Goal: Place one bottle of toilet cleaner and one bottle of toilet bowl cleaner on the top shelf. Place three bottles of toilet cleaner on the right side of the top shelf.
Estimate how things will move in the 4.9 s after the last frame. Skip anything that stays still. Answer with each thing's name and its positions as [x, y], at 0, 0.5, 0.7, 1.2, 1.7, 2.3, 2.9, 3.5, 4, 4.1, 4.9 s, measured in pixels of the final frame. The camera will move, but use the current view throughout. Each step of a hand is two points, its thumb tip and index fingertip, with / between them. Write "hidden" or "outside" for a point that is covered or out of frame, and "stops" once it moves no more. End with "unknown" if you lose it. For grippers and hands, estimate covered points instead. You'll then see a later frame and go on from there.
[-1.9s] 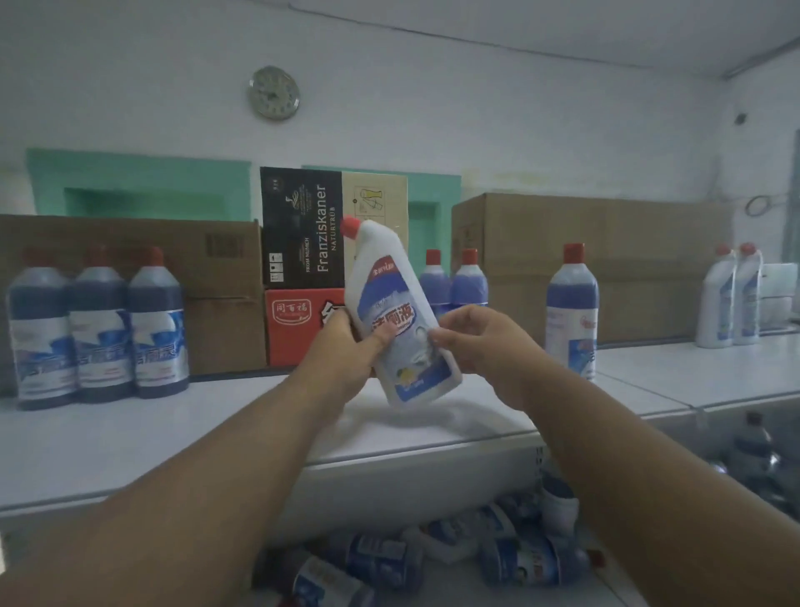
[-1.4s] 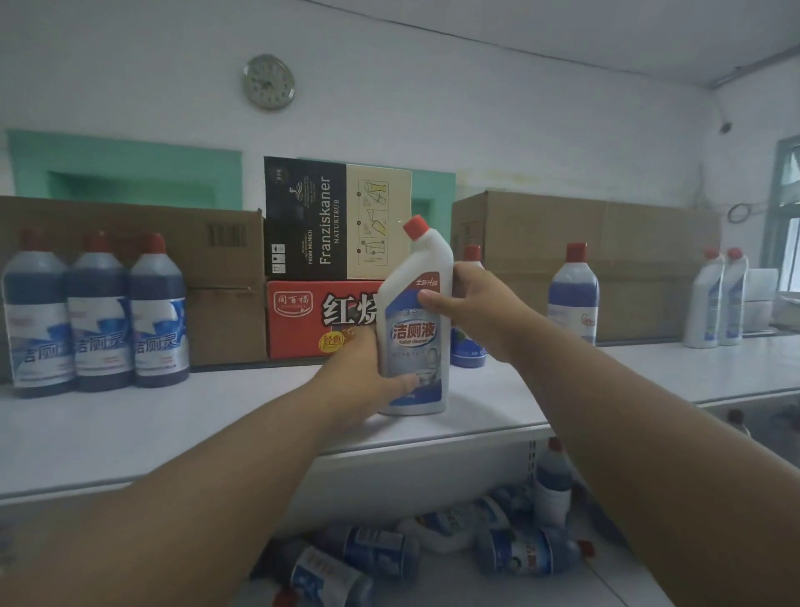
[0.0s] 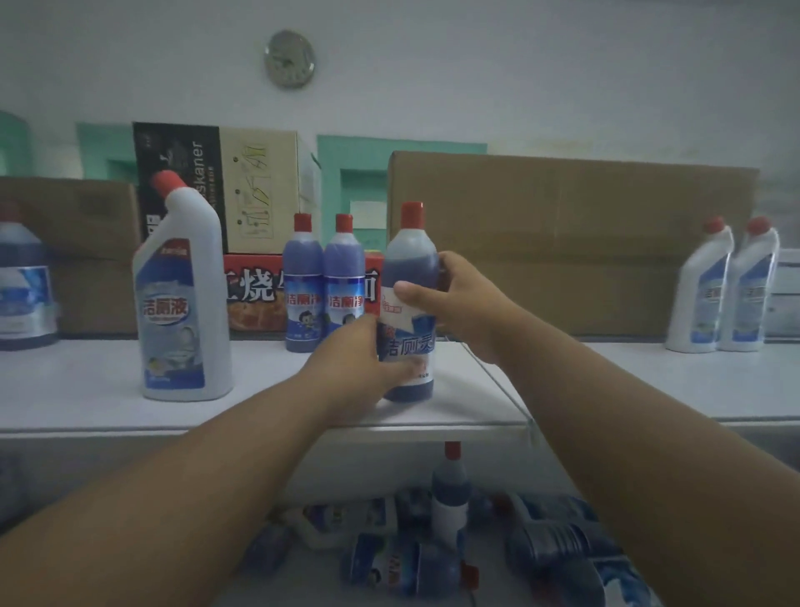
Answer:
white angled-neck toilet cleaner bottle: [181, 300] [181, 300] [181, 300] [181, 300] [181, 300] [181, 300] [181, 300] [181, 300] [181, 300] [181, 300] [390, 267]
blue cleaner bottle with white label: [409, 304] [184, 241] outside outside [41, 283] [64, 280] [42, 278] [45, 278] [45, 278] [45, 278] hidden
left hand: [425, 360]/[407, 330] [216, 333]/[200, 290] outside outside [11, 349]/[13, 342] [18, 348]/[7, 349] [9, 347]/outside outside outside [25, 374]/[45, 343] [383, 326]/[378, 283]
right hand: [394, 292]/[410, 273] [144, 216]/[205, 190] outside outside [22, 270]/[64, 254] [50, 315]/[85, 283] [39, 296]/[69, 265] outside outside [22, 249]/[65, 202] [361, 213]/[408, 171]

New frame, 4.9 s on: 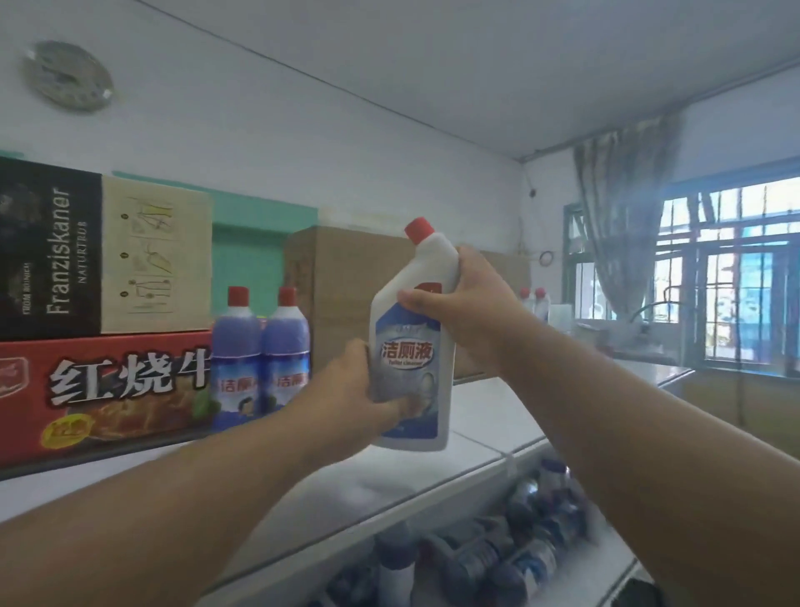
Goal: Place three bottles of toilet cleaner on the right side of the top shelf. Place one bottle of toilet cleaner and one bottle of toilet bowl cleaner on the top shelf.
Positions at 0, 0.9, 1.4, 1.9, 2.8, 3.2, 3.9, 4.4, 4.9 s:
white angled-neck toilet cleaner bottle: [415, 344] [622, 325] [580, 331] [561, 339] [534, 335] stops
left hand: [426, 398]/[396, 359] [629, 357]/[616, 337] [608, 351]/[594, 335] [596, 360]/[576, 354] [579, 366]/[573, 365] [584, 362]/[577, 360] [679, 377]/[667, 370] [748, 478]/[729, 472] [651, 485]/[642, 478]
right hand: [396, 299]/[424, 264] [620, 298]/[624, 279] [590, 310]/[584, 295] [583, 321]/[577, 307] [566, 351]/[564, 331] [567, 343]/[566, 321] [677, 338]/[672, 317] [782, 417]/[754, 395] [704, 441]/[686, 423]

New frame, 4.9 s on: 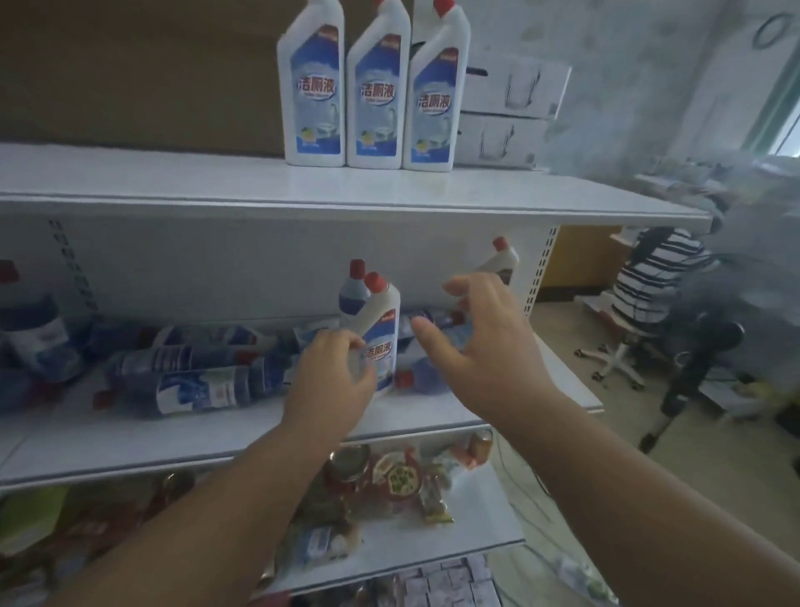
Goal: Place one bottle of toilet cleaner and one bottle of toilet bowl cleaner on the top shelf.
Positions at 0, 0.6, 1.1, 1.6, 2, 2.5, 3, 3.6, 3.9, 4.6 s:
white angled-neck toilet cleaner bottle: [379, 335] [368, 333] [334, 402] [314, 426] [237, 464] [43, 478] [49, 61] [271, 70] [288, 74] [274, 54]
blue cleaner bottle with white label: [354, 298] [354, 298] [354, 298] [343, 305] [299, 342] [169, 292] outside [366, 49] [373, 84] [370, 86]
left hand: [372, 360]/[363, 346] [384, 334]/[355, 327] [343, 387]/[307, 393] [316, 409]/[290, 412] [245, 439]/[219, 437] [71, 437]/[5, 421] [104, 13]/outside [297, 58]/[274, 20] [313, 62]/[296, 40] [302, 90]/[272, 55]
right hand: [415, 317]/[442, 281] [423, 300]/[434, 280] [347, 301]/[365, 276] [329, 312]/[342, 283] [281, 344]/[286, 302] [87, 309]/[98, 210] outside outside [326, 7]/outside [339, 5]/outside

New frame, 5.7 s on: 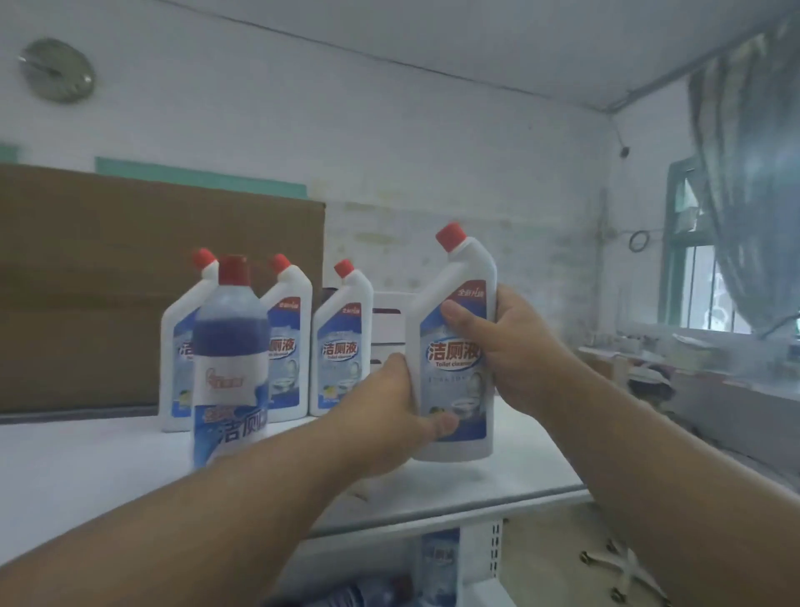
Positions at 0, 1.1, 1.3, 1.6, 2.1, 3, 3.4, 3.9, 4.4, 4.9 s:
white angled-neck toilet cleaner bottle: [451, 350] [409, 344] [403, 343] [399, 343] [401, 336] [401, 336] [401, 336] [401, 336] hidden hidden
blue cleaner bottle with white label: [230, 373] [230, 373] [230, 373] [230, 373] [230, 373] [232, 381] [223, 375] [49, 344] outside outside
left hand: [463, 413]/[438, 367] [403, 413]/[384, 410] [402, 416]/[379, 413] [401, 415]/[382, 412] [409, 412]/[391, 400] [231, 416]/[211, 401] [237, 440]/[223, 401] [23, 455]/[22, 413] outside outside
right hand: [439, 308]/[444, 299] [399, 377]/[410, 339] [393, 373]/[406, 338] [392, 373]/[404, 340] [406, 355]/[423, 321] [188, 337]/[242, 296] [171, 350]/[222, 315] outside/[60, 269] outside unknown

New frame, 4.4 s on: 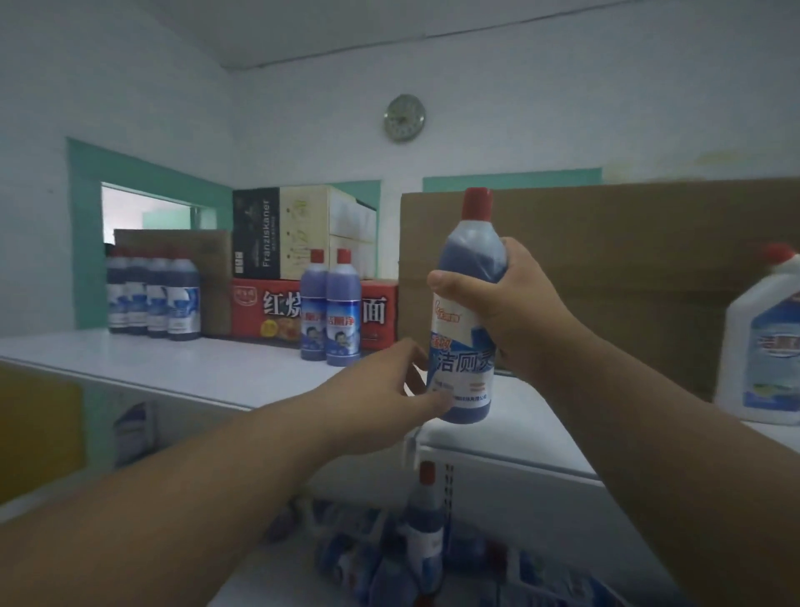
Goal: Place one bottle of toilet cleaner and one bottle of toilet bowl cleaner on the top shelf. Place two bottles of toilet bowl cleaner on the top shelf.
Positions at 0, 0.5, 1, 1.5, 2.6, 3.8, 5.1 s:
blue cleaner bottle with white label: [466, 309] [312, 287] [204, 280] [210, 293] [216, 297] stops
left hand: [457, 390]/[439, 367] [293, 354]/[288, 338] [170, 336]/[185, 321] [162, 337]/[163, 334] [163, 338]/[160, 338] [33, 475]/[30, 471] [193, 517]/[217, 495]
right hand: [429, 282]/[458, 257] [263, 261]/[302, 244] [154, 261]/[192, 248] [165, 274]/[203, 263] [187, 306]/[208, 287] outside/[8, 372] [239, 487]/[240, 484]

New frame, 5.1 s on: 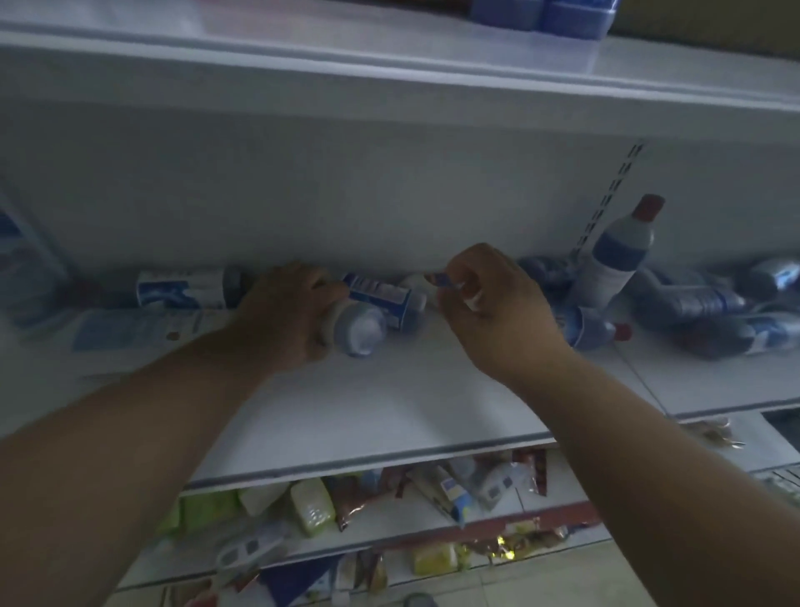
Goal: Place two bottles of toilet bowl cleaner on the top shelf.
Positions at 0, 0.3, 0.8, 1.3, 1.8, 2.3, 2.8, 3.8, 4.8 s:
blue cleaner bottle with white label: [346, 324] [313, 333] [279, 398] [228, 444] outside hidden hidden hidden hidden
purple-blue cleaner bottle with cartoon label: [384, 302] [384, 302] [348, 308] [377, 373] [451, 577] hidden hidden outside outside
left hand: [318, 349]/[330, 311] [372, 357]/[329, 322] [340, 414]/[297, 370] [269, 458]/[242, 388] outside/[197, 562] unknown
right hand: [447, 290]/[454, 285] [395, 285]/[402, 281] [367, 337]/[372, 287] [363, 413]/[394, 361] outside/[422, 538] unknown

